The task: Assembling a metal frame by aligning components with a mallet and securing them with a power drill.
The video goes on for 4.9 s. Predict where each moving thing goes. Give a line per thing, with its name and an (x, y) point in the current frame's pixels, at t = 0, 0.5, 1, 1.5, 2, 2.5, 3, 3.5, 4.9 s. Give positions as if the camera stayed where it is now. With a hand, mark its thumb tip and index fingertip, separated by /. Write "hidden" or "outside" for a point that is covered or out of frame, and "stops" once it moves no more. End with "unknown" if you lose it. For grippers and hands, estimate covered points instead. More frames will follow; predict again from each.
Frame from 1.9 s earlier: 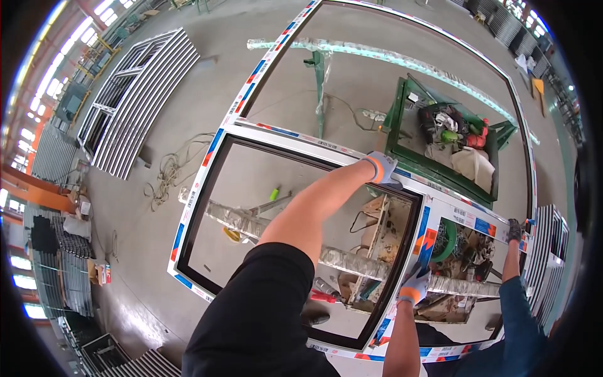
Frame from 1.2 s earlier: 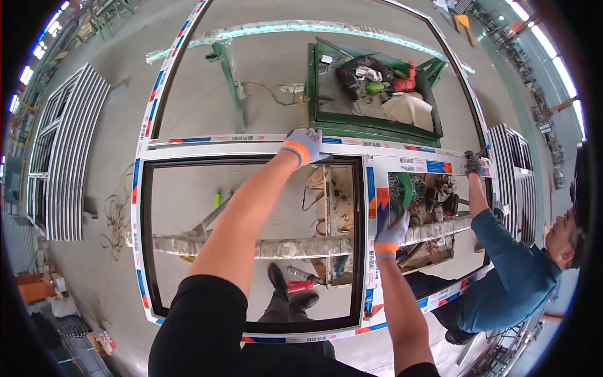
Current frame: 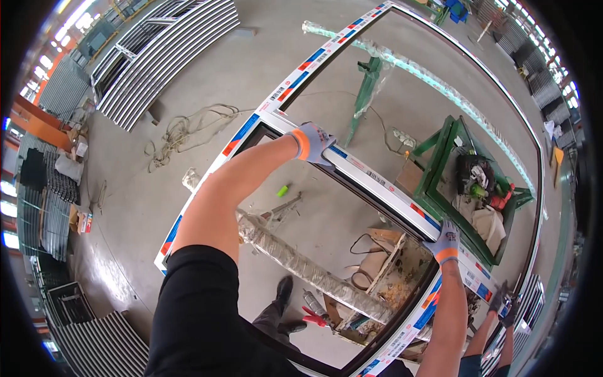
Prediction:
white two-pane metal window frame with printed tape: (415, 320) (409, 328) (412, 319) (398, 328) (410, 325) (413, 329) stops
green and red cordless drill: hidden hidden hidden hidden hidden hidden (413, 345) (412, 343) outside
left hand: (330, 168)/(329, 141) (349, 182)/(355, 153) (347, 181)/(348, 152) (343, 175)/(344, 147) (356, 178)/(362, 155) (411, 266)/(422, 255) (407, 343)/(409, 336) (403, 348)/(407, 337) (441, 290)/(444, 286)
right hand: (426, 244)/(446, 217) (423, 240)/(441, 221) (421, 228)/(438, 219) (418, 223)/(437, 217) (398, 339)/(417, 334) (376, 372)/(388, 369) (391, 330)/(402, 321) (395, 330)/(398, 320) outside

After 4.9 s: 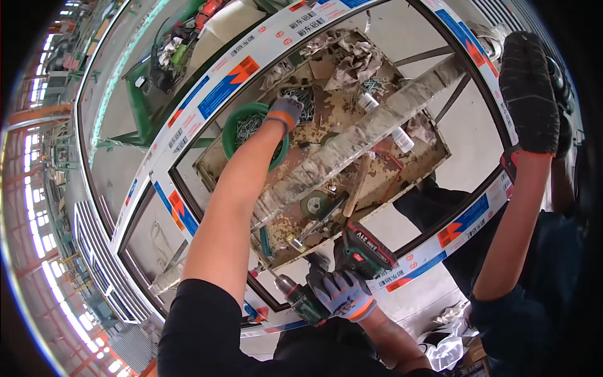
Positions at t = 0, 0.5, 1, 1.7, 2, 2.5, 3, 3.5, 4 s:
green and red cordless drill: (330, 281) (323, 281) (276, 351) outside outside (196, 355) (208, 221) (209, 208) (199, 209)
metal screwdriver bit: (271, 273) (267, 270) (270, 272) (185, 310) (192, 308) (226, 198) (217, 140) (206, 141) (204, 138)
small metal screw: hidden hidden hidden (169, 307) (180, 302) (211, 185) (209, 131) (200, 134) (198, 132)
left hand: (294, 115)/(293, 106) (293, 102)/(285, 91) (214, 182)/(219, 170) (164, 308)/(164, 304) (172, 303)/(177, 299) (145, 158)/(141, 146) (163, 115)/(154, 110) stops
right hand: (325, 297)/(315, 284) (325, 295)/(314, 279) (321, 289)/(314, 276) (240, 343)/(232, 348) (246, 342)/(239, 345) (253, 261)/(249, 238) (228, 190)/(226, 192) (209, 187)/(210, 185) (209, 186)/(208, 185)

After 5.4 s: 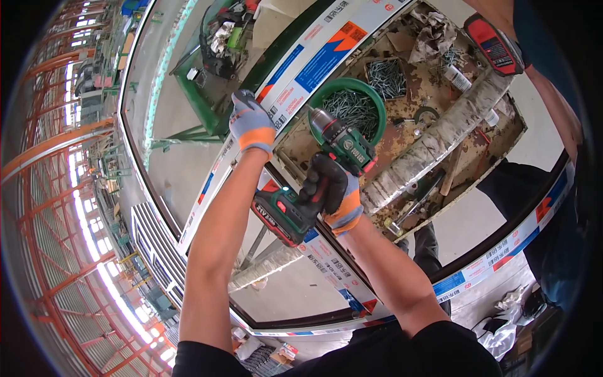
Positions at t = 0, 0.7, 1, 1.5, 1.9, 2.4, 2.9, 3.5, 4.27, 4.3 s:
green and red cordless drill: (318, 179) (315, 173) (315, 171) (351, 196) (449, 261) (468, 275) (476, 275) (422, 337) outside outside
metal screwdriver bit: (308, 107) hidden hidden hidden hidden hidden hidden outside outside outside
left hand: (247, 101)/(244, 100) (246, 101)/(240, 98) (245, 98)/(236, 95) (236, 102)/(224, 97) (291, 193)/(291, 180) (322, 108)/(308, 100) (329, 104)/(315, 95) outside/(304, 375) outside outside
right hand: (318, 160)/(316, 162) (312, 154)/(309, 155) (311, 151)/(307, 149) (358, 176)/(353, 175) (458, 249)/(449, 236) (473, 268)/(458, 262) (479, 224)/(461, 211) (410, 337)/(409, 332) outside outside

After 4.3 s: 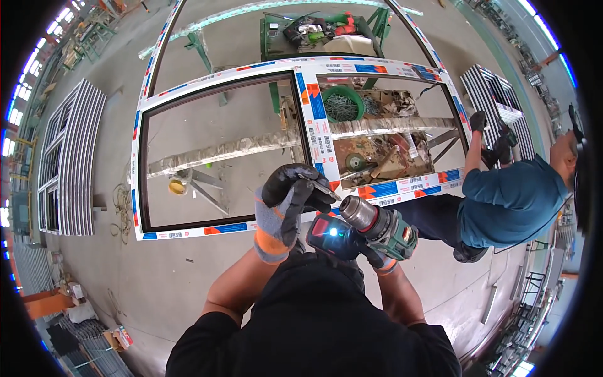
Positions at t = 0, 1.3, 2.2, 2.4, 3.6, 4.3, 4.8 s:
green and red cordless drill: (369, 231) (375, 233) (370, 226) (368, 226) (351, 229) (347, 228) (343, 227)
metal screwdriver bit: (325, 188) hidden (335, 197) (333, 199) (319, 178) (312, 183) (309, 182)
left hand: (303, 179)/(312, 174) (338, 193)/(337, 183) (316, 200)/(325, 184) (316, 199)/(327, 185) (316, 179)/(338, 183) (312, 184)/(328, 191) (314, 183)/(327, 192)
right hand: (345, 235)/(345, 211) (352, 241)/(355, 227) (348, 228)/(345, 211) (348, 231)/(347, 208) (329, 217)/(334, 205) (332, 223)/(336, 207) (326, 224)/(336, 209)

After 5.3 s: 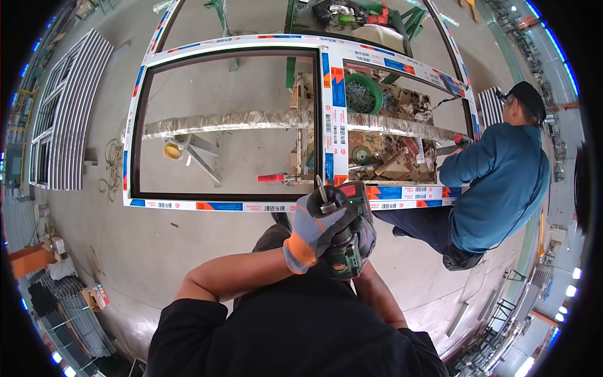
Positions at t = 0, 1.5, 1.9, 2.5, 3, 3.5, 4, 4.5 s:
green and red cordless drill: (345, 236) (361, 230) (356, 232) (377, 217) (413, 164) (385, 153) (376, 147) (373, 154)
metal screwdriver bit: (321, 188) (327, 189) (317, 194) (333, 174) (376, 136) (353, 141) (345, 139) (339, 146)
small metal screw: hidden hidden (305, 180) (322, 158) (364, 125) (344, 137) (338, 136) (333, 143)
left hand: (350, 209)/(345, 207) (296, 180)/(303, 166) (296, 171)/(310, 171) (327, 162)/(338, 167) (341, 102)/(346, 95) (338, 112)/(340, 107) (338, 113)/(338, 108) (341, 86)/(338, 98)
right hand: (325, 231)/(337, 218) (347, 236)/(350, 223) (342, 240)/(343, 226) (364, 227)/(367, 209) (403, 164)/(401, 152) (385, 162)/(381, 146) (376, 155)/(372, 149) (369, 163)/(365, 145)

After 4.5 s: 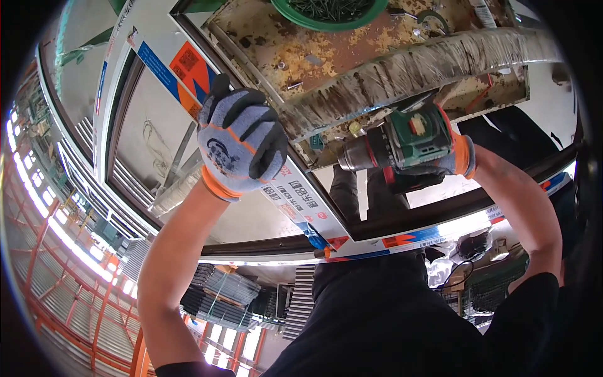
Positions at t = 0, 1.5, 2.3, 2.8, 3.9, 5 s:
green and red cordless drill: (403, 143) (390, 150) (387, 144) (453, 153) (441, 230) (419, 231)
metal screwdriver bit: (325, 165) (320, 170) (321, 162) hidden (430, 171) (387, 184)
left hand: (219, 94)/(235, 137) (265, 149)/(295, 136) (294, 141)/(280, 128) (297, 115)/(279, 111) (322, 63)/(305, 54) outside
right hand: (399, 162)/(381, 135) (388, 159)/(367, 148) (388, 158)/(369, 145) (460, 146)/(452, 123) (437, 231)/(436, 228) (413, 234)/(412, 232)

